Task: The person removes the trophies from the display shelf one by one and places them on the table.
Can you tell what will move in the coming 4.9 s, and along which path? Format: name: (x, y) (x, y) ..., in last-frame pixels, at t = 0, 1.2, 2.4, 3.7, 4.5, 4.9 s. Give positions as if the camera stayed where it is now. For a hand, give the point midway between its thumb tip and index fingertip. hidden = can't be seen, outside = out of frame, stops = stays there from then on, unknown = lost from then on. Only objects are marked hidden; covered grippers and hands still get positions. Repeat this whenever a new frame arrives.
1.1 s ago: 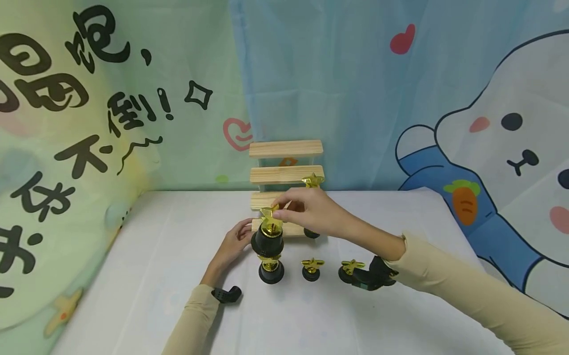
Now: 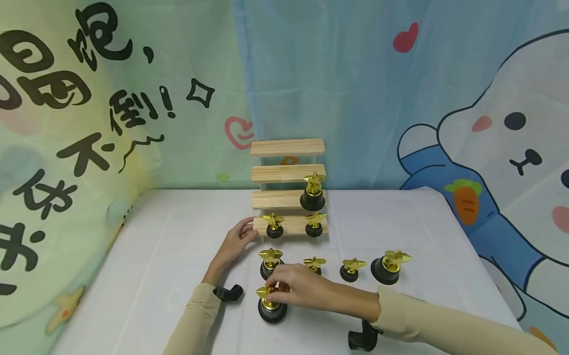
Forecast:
large gold trophy with black base: (313, 193) (313, 193) (313, 194) (318, 210) (314, 286) (318, 297)
right hand: (278, 290) (279, 289) (322, 177) (335, 187) (326, 267) (326, 281)

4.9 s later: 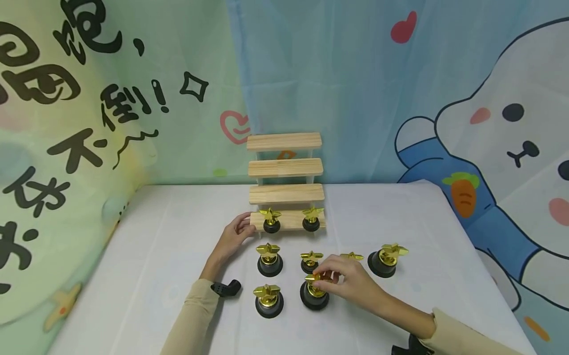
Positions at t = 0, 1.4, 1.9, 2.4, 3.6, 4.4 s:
small gold trophy with black base: (271, 221) (271, 221) (271, 221) (271, 221) (301, 235) (350, 273)
right hand: (323, 276) (321, 284) (320, 247) (283, 207) (317, 226) (368, 262)

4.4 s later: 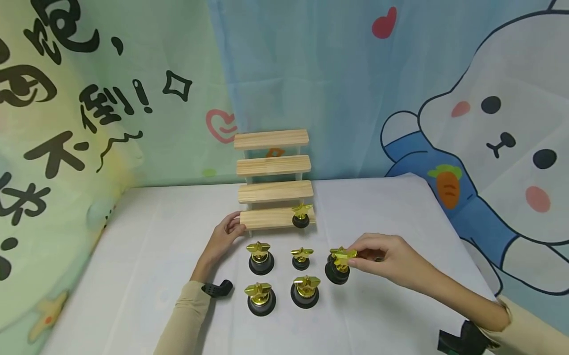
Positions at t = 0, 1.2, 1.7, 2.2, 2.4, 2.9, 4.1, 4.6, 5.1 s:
small gold trophy with black base: (339, 267) (346, 299) stops
small gold trophy with black base: (300, 216) (300, 216) (300, 216) (300, 216) (300, 216) (298, 215) (329, 232) (356, 258) (392, 289)
right hand: (355, 256) (357, 293) (354, 289) (336, 228) (323, 205) (309, 202) (344, 218) (373, 245) (405, 275)

